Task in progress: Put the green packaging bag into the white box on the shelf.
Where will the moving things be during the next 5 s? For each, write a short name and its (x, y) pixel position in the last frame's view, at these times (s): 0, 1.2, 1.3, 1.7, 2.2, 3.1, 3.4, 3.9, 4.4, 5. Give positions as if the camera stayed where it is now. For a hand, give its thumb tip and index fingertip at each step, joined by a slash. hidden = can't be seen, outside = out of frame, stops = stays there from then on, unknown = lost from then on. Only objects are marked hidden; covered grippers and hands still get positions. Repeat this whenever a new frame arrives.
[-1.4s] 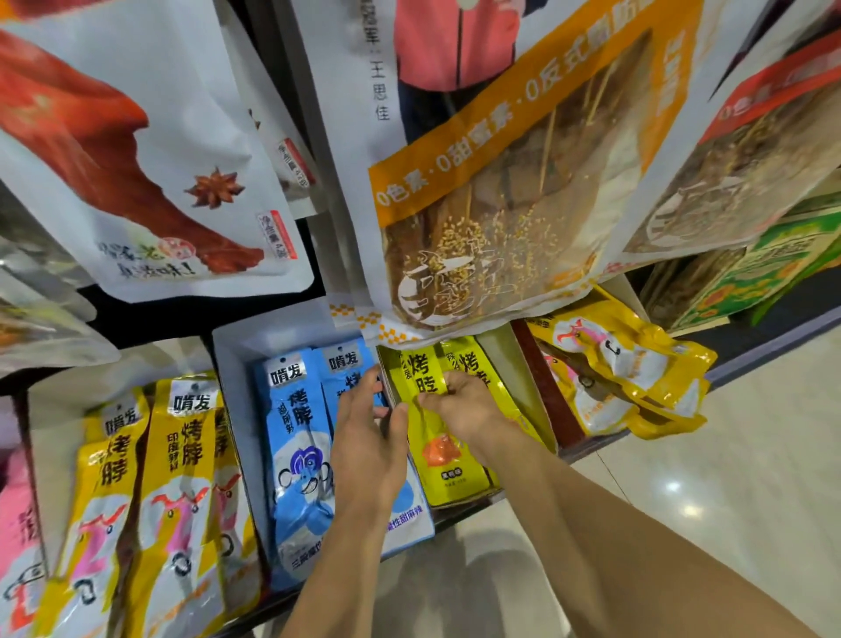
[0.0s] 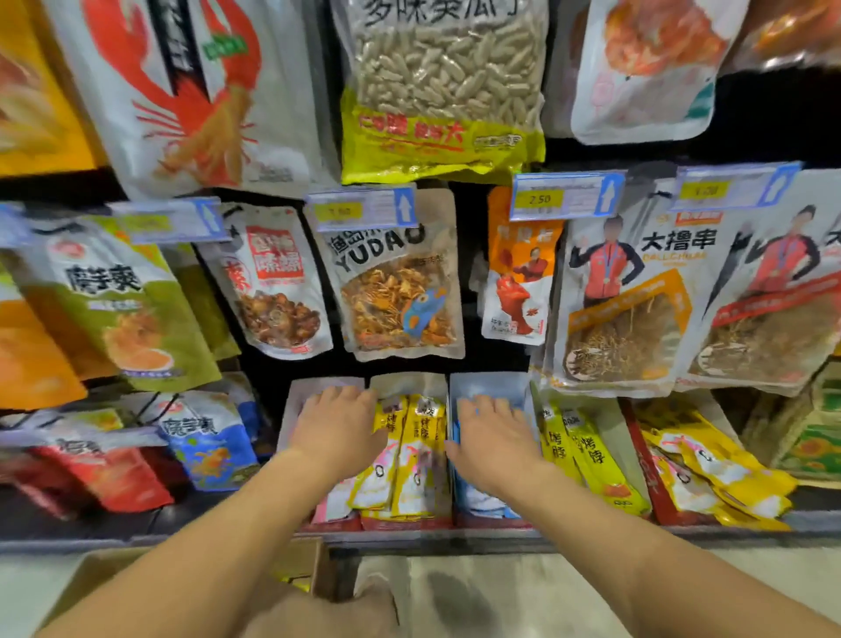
yellow-green snack packet: hidden hidden hidden hidden outside outside outside outside (129, 614) (147, 460)
yellow-green snack packet: hidden hidden hidden hidden (173, 621) (173, 621) (174, 630) (174, 603) (163, 539) (264, 408)
left hand: (389, 424)/(373, 392) (94, 602)/(79, 599) (107, 619)/(88, 616) outside outside outside outside outside (94, 562)/(107, 567) (128, 373)/(139, 377)
right hand: (445, 435)/(464, 398) (148, 571)/(166, 531) (156, 588)/(173, 546) (193, 619)/(211, 583) (209, 622)/(224, 591) outside/(223, 609) outside/(223, 615) (216, 628)/(220, 614) (175, 572)/(203, 523) (269, 417)/(274, 402)

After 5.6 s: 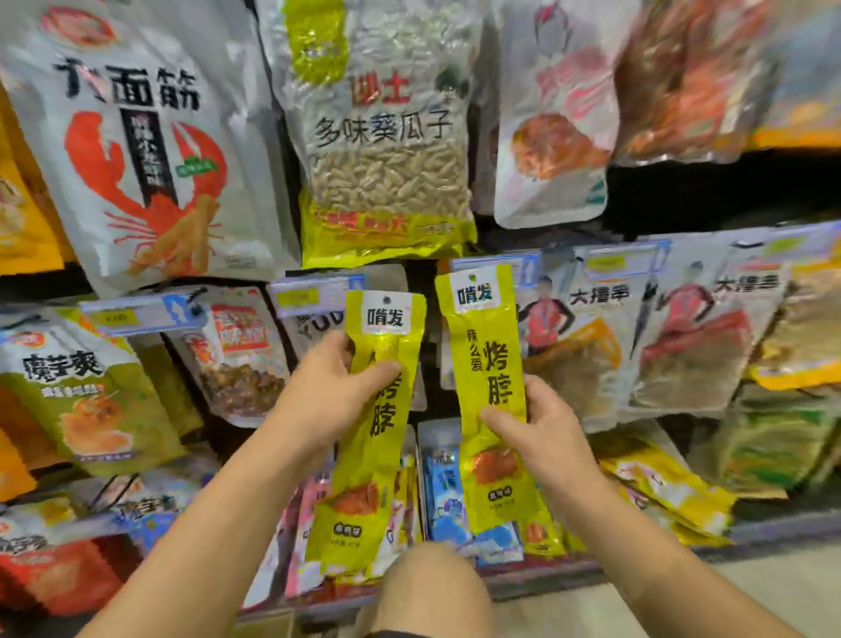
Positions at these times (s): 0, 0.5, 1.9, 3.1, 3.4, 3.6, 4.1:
yellow-green snack packet: (369, 428) (557, 407) (577, 499) (571, 481) stops
yellow-green snack packet: (490, 395) (640, 420) (673, 472) (560, 503) (533, 507) (531, 504) (529, 485)
left hand: (403, 363)/(391, 341) (565, 373)/(565, 345) (571, 480)/(549, 474) (510, 481)/(505, 472) (512, 482)/(504, 472) (513, 481)/(504, 472) (507, 480)/(487, 468)
right hand: (483, 412)/(485, 390) (625, 430)/(631, 410) (667, 488)/(672, 474) (541, 481)/(564, 483) (524, 488)/(544, 483) (522, 490)/(542, 480) (526, 496)/(541, 488)

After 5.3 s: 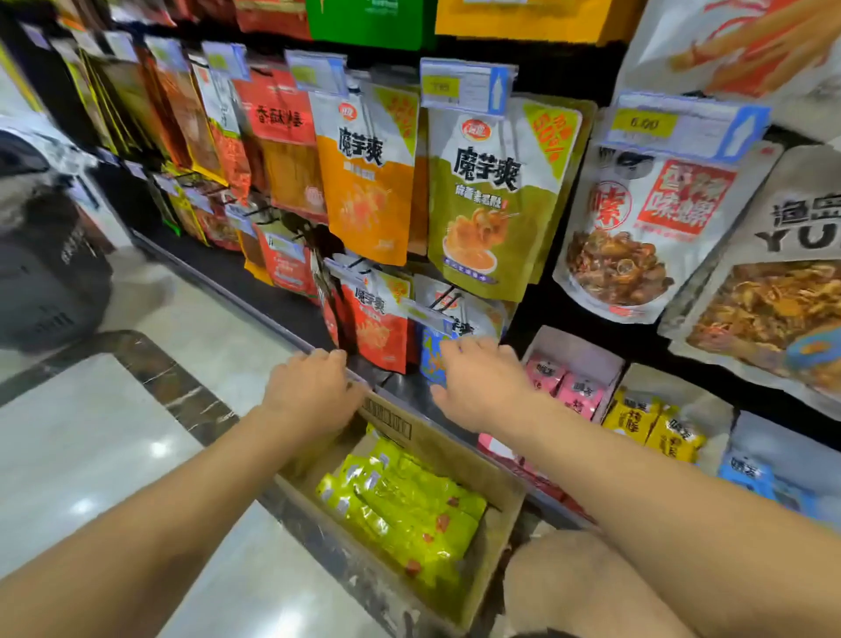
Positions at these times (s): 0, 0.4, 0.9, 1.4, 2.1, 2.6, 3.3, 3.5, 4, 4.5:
yellow-green snack packet: hidden hidden (354, 503) (361, 503) (369, 493) (361, 471) (412, 413) (476, 394) outside outside
yellow-green snack packet: hidden hidden hidden (406, 485) (406, 502) (418, 491) (512, 385) (612, 388) outside outside
left hand: (366, 380)/(340, 366) (361, 428)/(339, 423) (383, 498)/(351, 483) (381, 519)/(360, 503) (353, 466)/(346, 447) (335, 437)/(335, 428) (413, 359)/(396, 349) (484, 338)/(469, 317) outside outside
right hand: (433, 382)/(451, 353) (390, 440)/(407, 417) (404, 508)/(412, 479) (422, 497)/(429, 471) (425, 523)/(422, 506) (439, 494)/(430, 477) (499, 397)/(490, 383) (605, 387)/(589, 399) outside outside

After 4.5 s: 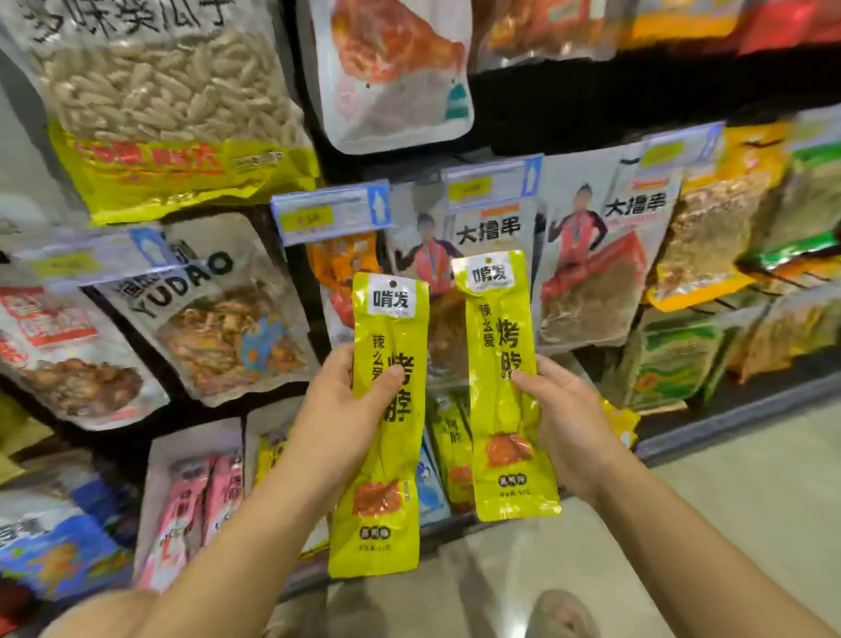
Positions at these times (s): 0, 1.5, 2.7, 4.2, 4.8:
yellow-green snack packet: (382, 424) (499, 453) (498, 432) (498, 432) hidden
yellow-green snack packet: (503, 385) (586, 409) (472, 438) (414, 467) hidden
left hand: (398, 366)/(396, 350) (493, 415)/(467, 415) (437, 443)/(423, 420) (185, 531)/(168, 504) outside
right hand: (509, 377)/(492, 361) (588, 408)/(581, 401) (469, 432)/(467, 427) (253, 499)/(271, 455) outside

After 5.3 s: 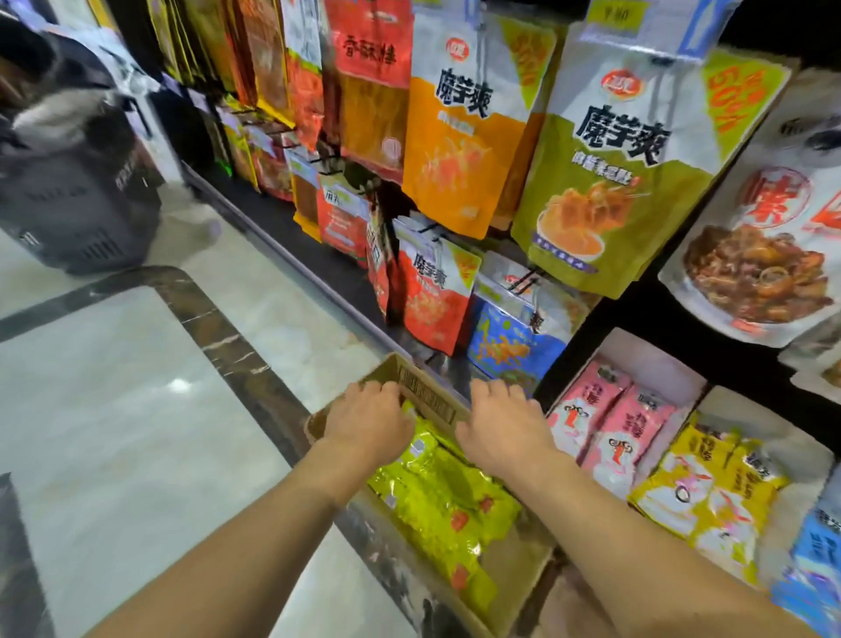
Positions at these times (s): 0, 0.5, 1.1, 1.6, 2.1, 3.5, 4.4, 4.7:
yellow-green snack packet: hidden hidden (410, 509) (407, 499) (419, 475) outside outside outside
yellow-green snack packet: hidden hidden (442, 469) (443, 491) (450, 474) outside hidden hidden
left hand: (410, 415)/(391, 398) (423, 486)/(398, 473) (448, 509)/(404, 484) (423, 507)/(398, 496) (416, 485)/(402, 469) outside outside outside
right hand: (459, 419)/(477, 390) (462, 465)/(472, 438) (455, 494)/(458, 458) (462, 519)/(462, 482) (471, 510)/(466, 489) outside outside outside

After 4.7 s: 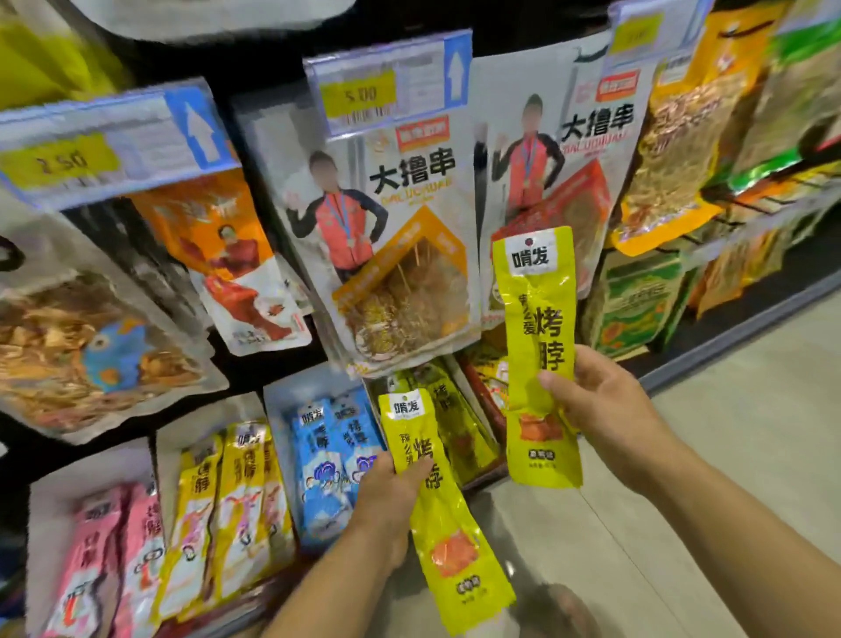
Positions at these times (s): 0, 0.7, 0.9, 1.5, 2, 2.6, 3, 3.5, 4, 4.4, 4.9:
yellow-green snack packet: (440, 506) (456, 416) (462, 416) (445, 402) (445, 402) (445, 402) (445, 402) (445, 402) (445, 402) (445, 402) hidden
yellow-green snack packet: (539, 358) (543, 356) (543, 360) (520, 414) (437, 439) (413, 443) (394, 427) (394, 427) (394, 427) (394, 427) hidden
left hand: (432, 465)/(431, 456) (445, 402)/(424, 396) (445, 404)/(426, 393) (410, 409)/(394, 400) (385, 434)/(378, 417) (394, 437)/(382, 416) (385, 447)/(373, 432) (252, 505)/(235, 474) outside outside outside
right hand: (539, 375)/(530, 356) (547, 372)/(539, 356) (547, 376)/(539, 361) (521, 420)/(510, 402) (425, 419)/(440, 411) (399, 423)/(419, 401) (407, 442)/(423, 426) (330, 494)/(345, 450) outside outside outside

